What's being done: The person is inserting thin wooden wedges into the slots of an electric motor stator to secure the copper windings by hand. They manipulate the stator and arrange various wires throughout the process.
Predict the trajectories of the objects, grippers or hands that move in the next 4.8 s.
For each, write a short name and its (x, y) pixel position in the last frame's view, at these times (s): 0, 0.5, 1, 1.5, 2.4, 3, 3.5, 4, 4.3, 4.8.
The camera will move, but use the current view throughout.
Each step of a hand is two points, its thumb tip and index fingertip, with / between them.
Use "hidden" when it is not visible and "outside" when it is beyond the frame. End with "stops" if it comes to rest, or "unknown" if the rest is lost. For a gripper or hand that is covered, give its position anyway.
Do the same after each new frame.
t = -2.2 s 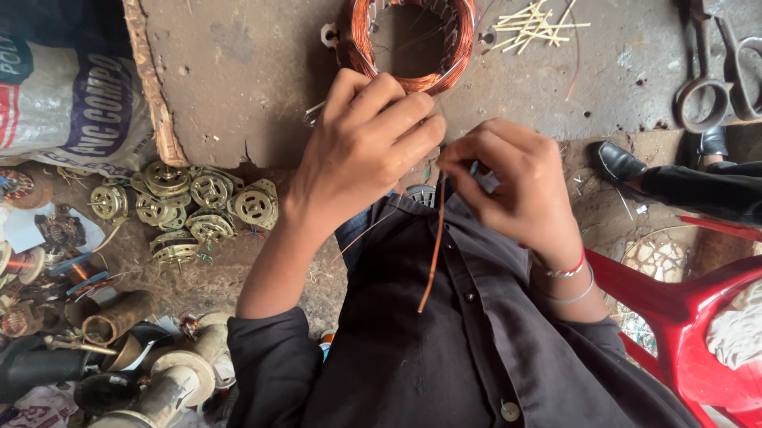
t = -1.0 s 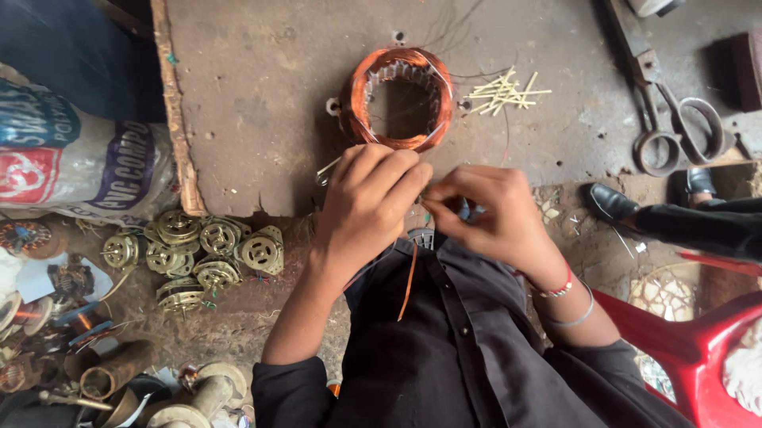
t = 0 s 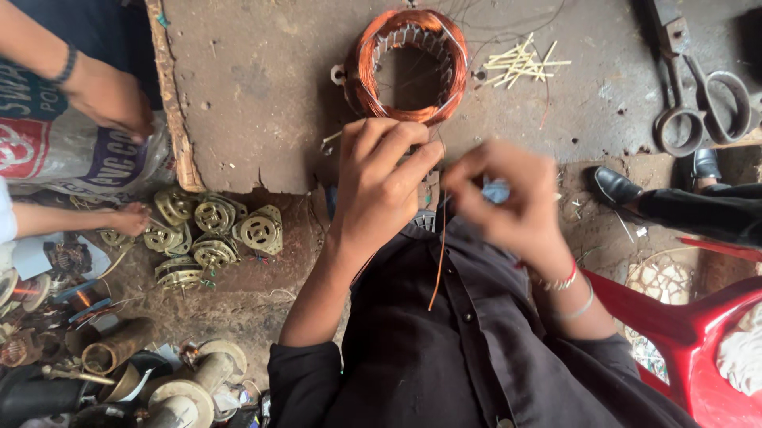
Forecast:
thin copper lead wire with orange tip: (443, 244) (451, 246) (452, 248) (471, 244) (463, 233) (454, 243) (468, 243) (454, 243) (450, 237) (437, 230)
left hand: (423, 159)/(437, 148) (430, 159)/(438, 146) (431, 162)/(438, 145) (435, 164)/(438, 148) (433, 162)/(444, 151) (434, 166)/(444, 156) (440, 161)/(444, 149) stops
right hand: (457, 174)/(462, 168) (458, 173)/(464, 165) (460, 170)/(467, 166) (530, 207)/(524, 184) (458, 181)/(459, 175) (455, 177)/(460, 172) (592, 182)/(584, 163) (468, 174)/(467, 164) (463, 182)/(468, 171) (466, 184)/(468, 172)

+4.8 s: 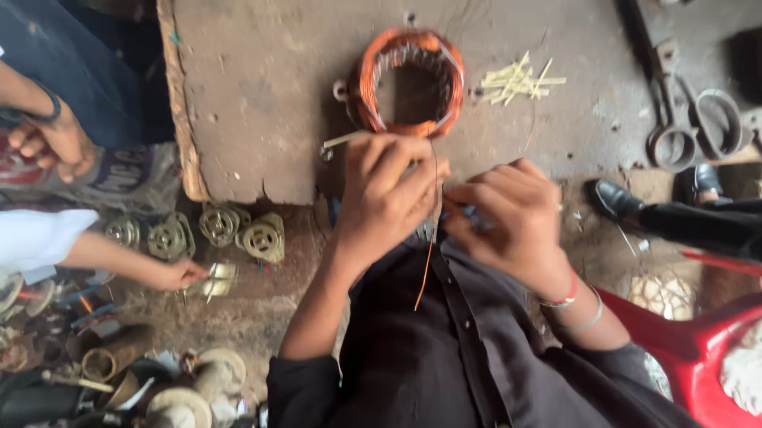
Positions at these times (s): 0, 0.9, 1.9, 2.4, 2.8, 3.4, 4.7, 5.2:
thin copper lead wire with orange tip: (432, 244) (437, 232) (460, 257) (452, 248) (454, 253) (451, 250) (404, 259) hidden
thin pale yellow stick: hidden hidden (409, 161) (422, 158) (417, 158) (416, 160) (407, 164) (429, 171)
left hand: (438, 182)/(443, 166) (443, 183)/(445, 171) (389, 177)/(382, 166) (404, 160)/(403, 147) (404, 158)/(400, 148) (400, 159)/(399, 151) (384, 157)/(386, 151) (406, 165)/(406, 158)
right hand: (460, 199)/(462, 188) (513, 154)/(512, 155) (469, 174)/(475, 183) (445, 158)/(458, 156) (463, 156)/(473, 142) (451, 150)/(483, 101) (444, 164)/(439, 163) (453, 164)/(468, 152)

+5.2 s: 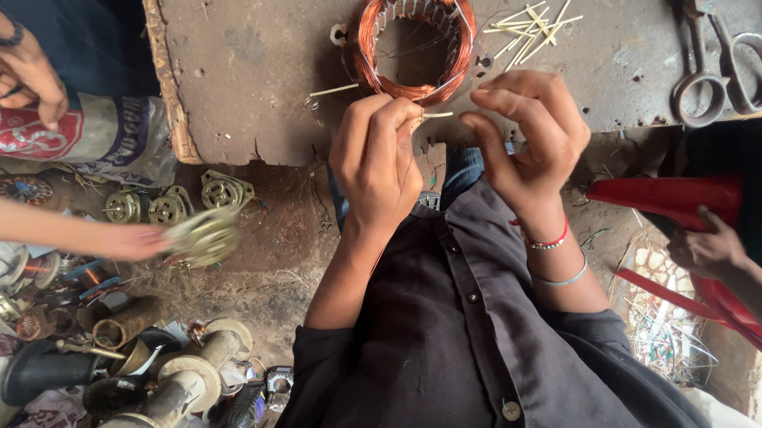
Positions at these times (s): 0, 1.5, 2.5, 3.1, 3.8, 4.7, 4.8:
thin copper lead wire with orange tip: hidden (398, 208) (409, 148) (383, 211) (382, 194) (383, 194) (391, 208)
thin pale yellow stick: (433, 115) (440, 100) (445, 95) stops
thin pale yellow stick: hidden hidden (560, 31) (600, 201) (584, 178) (559, 181) (563, 176)
left hand: (408, 112)/(408, 102) (430, 97)/(418, 80) (420, 205)/(428, 196) (500, 258)/(481, 257) (497, 193)/(488, 175) (507, 196)/(495, 173) (504, 200)/(494, 171)
right hand: (461, 111)/(478, 94) (458, 82)/(473, 75) (597, 40)/(587, 32) (600, 200)/(606, 187) (596, 181)/(585, 172) (551, 183)/(543, 178) (559, 181)/(544, 174)

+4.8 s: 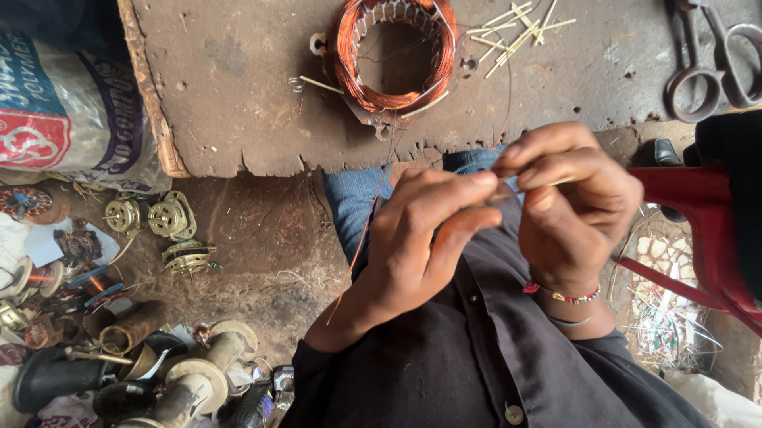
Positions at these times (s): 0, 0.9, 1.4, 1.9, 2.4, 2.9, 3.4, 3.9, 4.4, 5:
thin copper lead wire with orange tip: (363, 235) (352, 248) (357, 232) (350, 236) (344, 250) (178, 49) stops
thin copper lead wire with reddish tip: (510, 95) (510, 95) (510, 95) (510, 95) (510, 95) (529, 122) (549, 150) (496, 162) (473, 145) hidden
thin pale yellow stick: (550, 184) (497, 188) (482, 239) (413, 124) (413, 133) (403, 138) (418, 136) (432, 134) (421, 126) (421, 123)
left hand: (490, 210)/(476, 185) (454, 191)/(451, 173) (465, 219)/(471, 207) (417, 144)/(431, 135) (443, 156)/(427, 147) (430, 153)/(429, 138) (443, 134)/(449, 108) (445, 143)/(466, 134) (442, 129)/(439, 133) (437, 120)/(450, 121)
right hand: (545, 190)/(532, 181) (482, 195)/(485, 181) (552, 327)/(529, 295) (550, 413)/(518, 365) (457, 105)/(479, 36) (463, 75)/(477, 64) (449, 204)/(465, 181) (492, 185)/(503, 184) (473, 152)/(486, 136) (472, 154)/(466, 147)

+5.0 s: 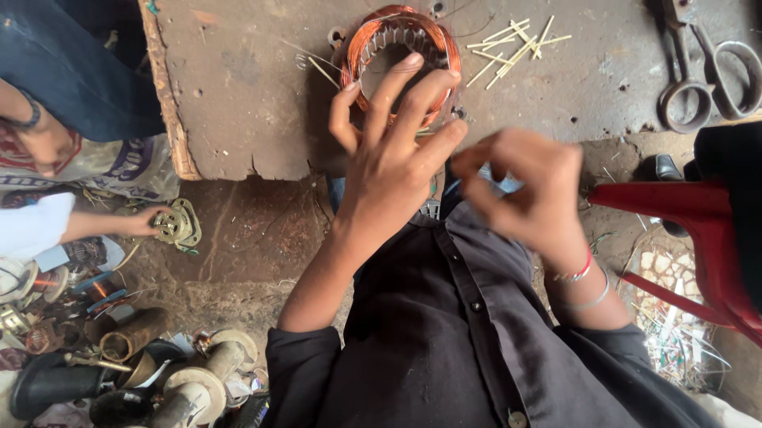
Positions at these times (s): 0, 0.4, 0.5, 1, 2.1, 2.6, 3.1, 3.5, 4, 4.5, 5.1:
thin copper lead wire with reddish tip: hidden hidden hidden hidden (489, 165) (482, 156) (475, 147) (471, 140) (532, 146) (476, 148) hidden
left hand: (441, 130)/(453, 131) (440, 129)/(455, 128) (442, 130)/(454, 127) (447, 135)/(451, 134) (455, 139)/(453, 127) (440, 138)/(454, 138) (436, 142)/(452, 144) (440, 141)/(453, 142) (459, 144)/(454, 144) (454, 146)/(458, 140) (451, 149)/(460, 145)
right hand: (474, 162)/(469, 156) (474, 159)/(471, 156) (474, 160)/(472, 156) (475, 165)/(470, 158) (523, 173)/(531, 148) (481, 163)/(478, 158) (477, 169)/(478, 164) (474, 157)/(474, 150) (616, 179)/(614, 159) (475, 152)/(483, 137) (480, 171)/(485, 162)

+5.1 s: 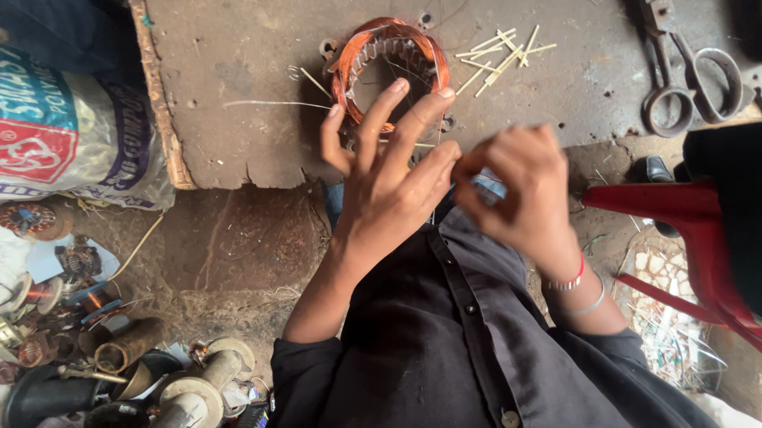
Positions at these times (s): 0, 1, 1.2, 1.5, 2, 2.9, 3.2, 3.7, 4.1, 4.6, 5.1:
thin copper lead wire with reddish tip: hidden hidden (459, 178) (449, 167) (433, 149) (437, 135) (420, 107) (387, 56) stops
thin pale yellow stick: (424, 145) (425, 154) (423, 155) (406, 149) (418, 147) (409, 143) (405, 142) (414, 141) (399, 144) (397, 143) (388, 140)
left hand: (442, 157)/(450, 153) (448, 162)/(451, 157) (450, 163)/(451, 162) (442, 159)/(445, 146) (412, 149)/(414, 143) (436, 132)/(440, 128) (409, 147)/(411, 140) (405, 146)/(405, 140) (409, 146)/(402, 140) (377, 154)/(368, 151) (379, 148)/(367, 118)
right hand: (470, 178)/(475, 169) (476, 173)/(484, 168) (471, 191)/(472, 186) (600, 57)/(620, 35) (444, 154)/(453, 151) (476, 135)/(486, 128) (457, 137)/(455, 118) (451, 139)/(449, 129) (460, 133)/(465, 122) (448, 142)/(452, 134) (414, 140)/(410, 132)

